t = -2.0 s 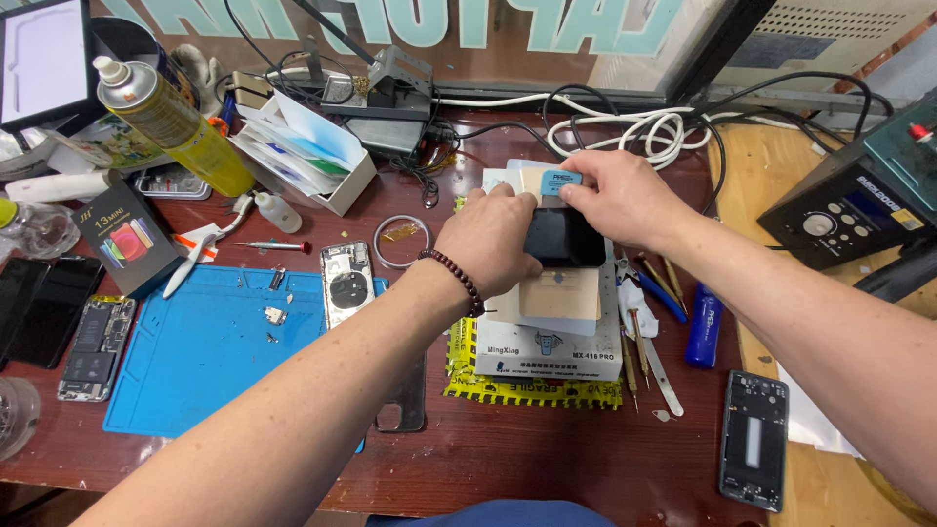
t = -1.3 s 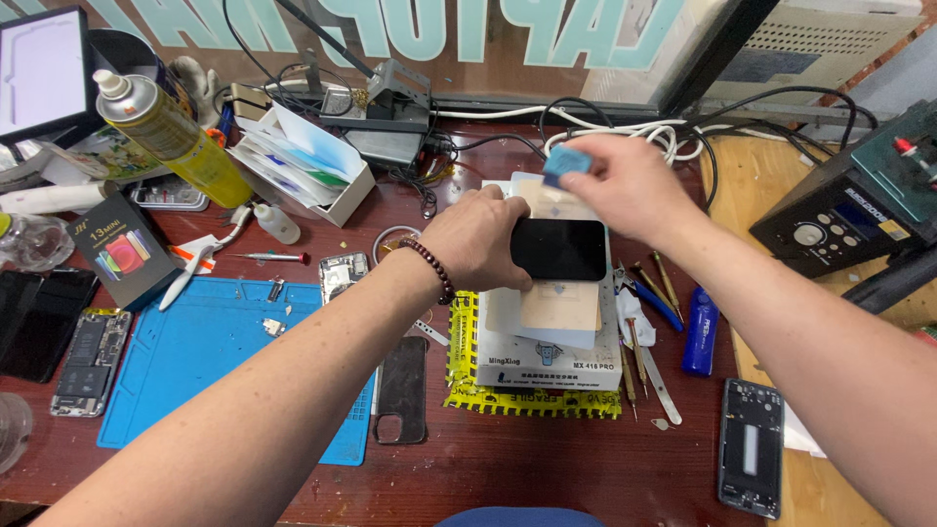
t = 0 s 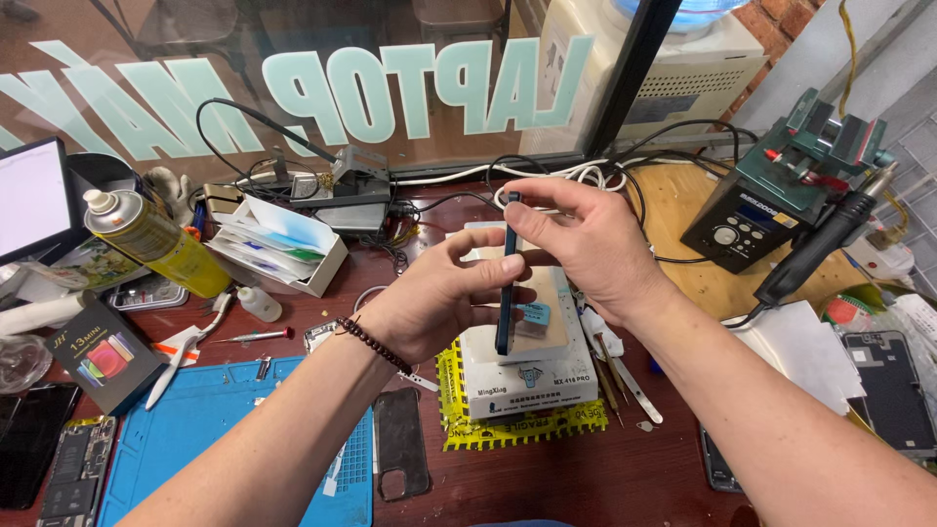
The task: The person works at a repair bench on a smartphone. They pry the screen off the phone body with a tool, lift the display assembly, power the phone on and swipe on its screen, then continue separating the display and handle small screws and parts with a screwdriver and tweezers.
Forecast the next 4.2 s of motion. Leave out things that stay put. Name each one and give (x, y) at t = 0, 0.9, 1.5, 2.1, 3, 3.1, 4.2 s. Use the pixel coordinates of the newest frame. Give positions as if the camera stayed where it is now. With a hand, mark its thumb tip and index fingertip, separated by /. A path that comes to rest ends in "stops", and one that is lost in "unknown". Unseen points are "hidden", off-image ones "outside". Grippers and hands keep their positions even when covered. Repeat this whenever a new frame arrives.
black smartphone: (508, 275) (495, 221) (513, 248) (489, 246) (465, 252) (456, 264) (511, 283)
light blue pry tool: (534, 316) (534, 316) (534, 316) (534, 316) (534, 316) (533, 312) (526, 232)
left hand: (509, 259)/(516, 239) (515, 258)/(487, 145) (473, 263)/(482, 163) (495, 245)/(491, 199) (449, 237)/(478, 232) (436, 244)/(484, 250) (534, 331)/(479, 284)
right hand: (518, 212)/(508, 193) (547, 191)/(516, 211) (547, 234)/(507, 238) (508, 284)/(497, 241) (528, 311)/(533, 273) (531, 332)/(538, 294) (535, 234)/(534, 225)

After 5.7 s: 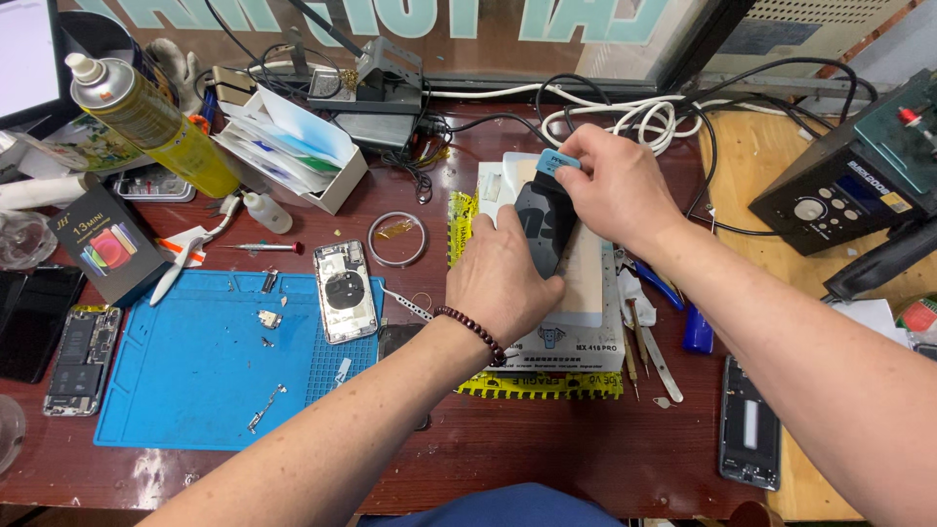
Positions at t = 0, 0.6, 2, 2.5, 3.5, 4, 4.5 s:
black smartphone: (543, 225) (545, 225) (541, 198) (537, 213) (534, 206) (545, 211) (542, 203)
light blue pry tool: (555, 165) (559, 173) hidden hidden (575, 252) stops
left hand: (553, 284)/(508, 229) (552, 282)/(508, 232) (520, 159)/(560, 162) (531, 191)/(551, 164) (534, 184)/(549, 153) (518, 175)/(511, 164) (543, 188)/(563, 175)
right hand: (561, 172)/(566, 161) (568, 183)/(575, 171) (534, 210)/(525, 176) (537, 233)/(527, 184) (547, 218)/(532, 174) (558, 213)/(551, 190) (543, 222)/(536, 177)

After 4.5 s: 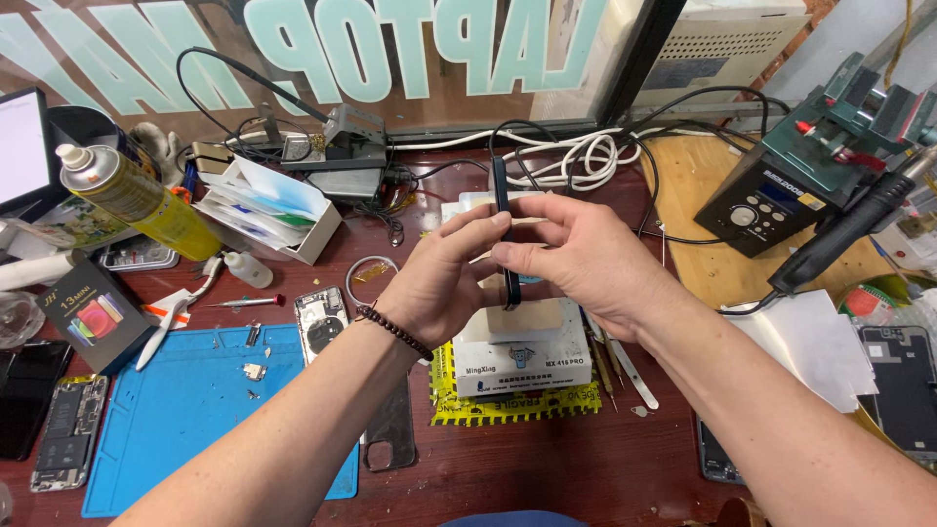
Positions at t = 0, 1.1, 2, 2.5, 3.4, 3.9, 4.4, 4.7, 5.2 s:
black smartphone: (504, 234) (495, 237) (481, 227) (527, 247) (531, 254) (517, 259) stops
light blue pry tool: (529, 278) hidden (598, 209) (592, 255) (591, 198) (350, 241) stops
brass screwdriver with gold cap: hidden hidden hidden hidden hidden hidden (631, 279) (616, 258) (630, 223)
left hand: (497, 220)/(516, 207) (456, 198)/(490, 208) (469, 199)/(485, 203) (514, 285)/(519, 227) (542, 231)/(509, 190) (350, 246)/(347, 249) (360, 250)/(345, 235) (387, 235)/(373, 237) (419, 243)/(418, 233)
right hand: (502, 251)/(493, 211) (526, 251)/(513, 230) (602, 203)/(586, 208) (599, 247)/(586, 251) (602, 201)/(599, 188) (602, 196)/(603, 173) (656, 285)/(663, 283) (618, 284)/(616, 276) (629, 234)/(633, 227)

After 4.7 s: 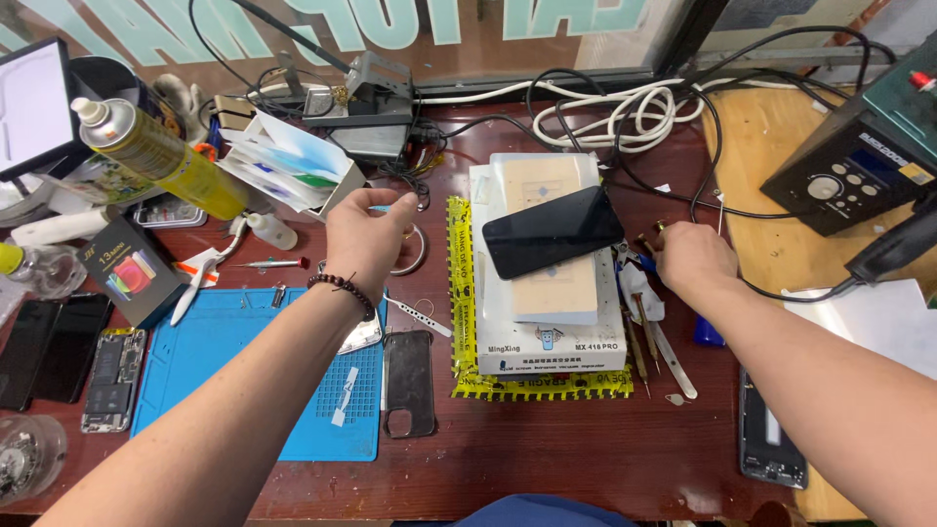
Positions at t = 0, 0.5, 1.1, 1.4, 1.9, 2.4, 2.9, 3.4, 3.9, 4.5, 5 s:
brass screwdriver with gold cap: (660, 228) (681, 191) (660, 231) (662, 185) (661, 188) (634, 230) (655, 211) (673, 164) (649, 165) (610, 175) (583, 180)
left hand: (413, 198)/(400, 199) (446, 208)/(445, 196) (458, 237)/(454, 214) (465, 221)/(464, 199) (527, 280)/(519, 205) (527, 268)/(532, 201) (533, 246)/(528, 202) (513, 176)/(507, 193) (498, 162)/(515, 192) (490, 159)/(516, 184) (495, 155)/(520, 181)
right hand: (660, 256)/(659, 247) (679, 204)/(684, 196) (657, 242)/(667, 234) (660, 201)/(661, 193) (632, 207)/(627, 203) (620, 241)/(625, 230) (630, 219)/(633, 205) (662, 165)/(679, 145) (632, 170)/(651, 122) (600, 169)/(609, 127) (578, 175)/(583, 134)

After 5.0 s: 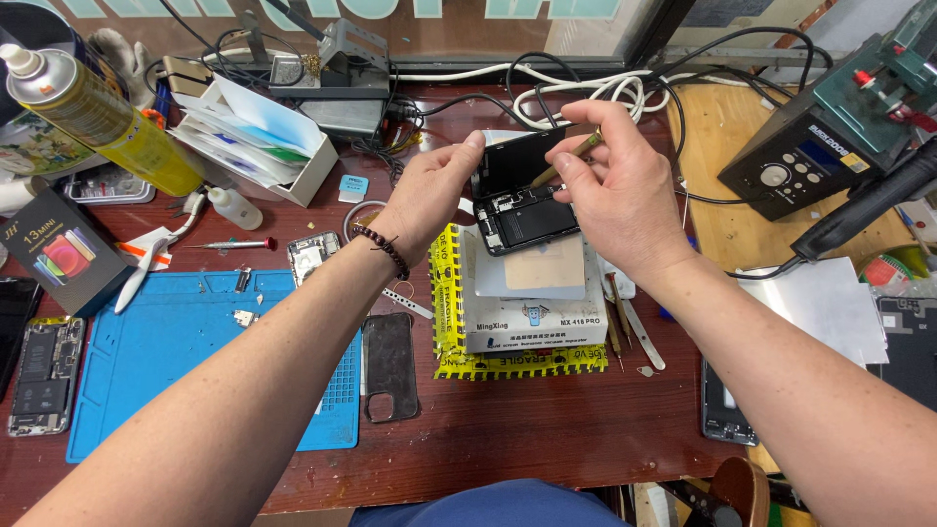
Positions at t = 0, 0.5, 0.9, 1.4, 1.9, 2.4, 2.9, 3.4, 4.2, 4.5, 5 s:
black smartphone: (527, 205) (526, 205) (526, 204) (524, 206) (519, 211) (519, 210) (520, 210) (544, 211) (622, 208) stops
brass screwdriver with gold cap: (567, 161) (567, 161) (567, 160) (558, 157) (549, 164) (540, 171) (532, 177) (674, 136) (686, 158) (731, 200) (624, 219)
left hand: (476, 135)/(498, 164) (477, 135)/(498, 166) (478, 134)/(499, 166) (475, 133)/(497, 164) (478, 136)/(499, 166) (479, 135)/(499, 167) (478, 134)/(499, 165) (504, 199)/(500, 184) (645, 202)/(649, 171) (544, 190)/(547, 177) (437, 222)/(437, 223)
right hand: (561, 157)/(566, 116) (563, 156)/(568, 117) (561, 156)/(566, 113) (543, 158)/(552, 138) (519, 161)/(519, 144) (517, 163)/(534, 150) (529, 156)/(532, 147) (690, 121)/(738, 40) (694, 162)/(715, 120) (733, 191)/(758, 164) (616, 207)/(630, 187)

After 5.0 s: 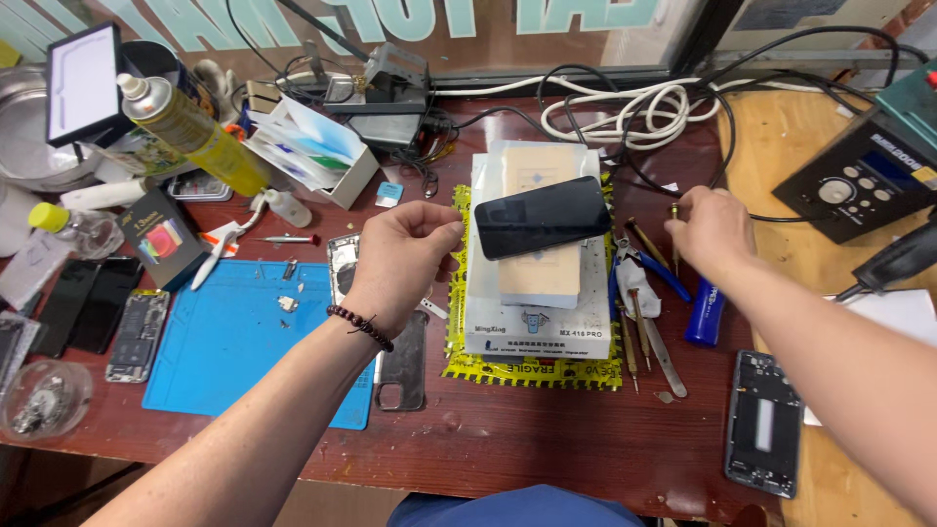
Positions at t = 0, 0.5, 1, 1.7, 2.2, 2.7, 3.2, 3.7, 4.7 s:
black smartphone: (542, 217) (542, 217) (552, 211) (540, 209) (524, 207) (504, 209) stops
brass screwdriver with purple cap: (628, 346) (641, 333) (691, 213) (622, 218) (589, 146) (524, 165) (523, 165) (522, 167) (493, 184)
left hand: (459, 227)/(461, 228) (506, 199)/(511, 200) (548, 193)/(552, 162) (531, 254)/(540, 201) (518, 161)/(524, 184) (514, 149)/(541, 173) stops
right hand: (665, 221)/(682, 201) (631, 302)/(642, 298) (718, 202)/(711, 205) (647, 210)/(642, 217) (624, 155)/(661, 97) (575, 168)/(585, 121) (575, 170)/(584, 125) (576, 170)/(586, 122) (535, 163)/(542, 143)

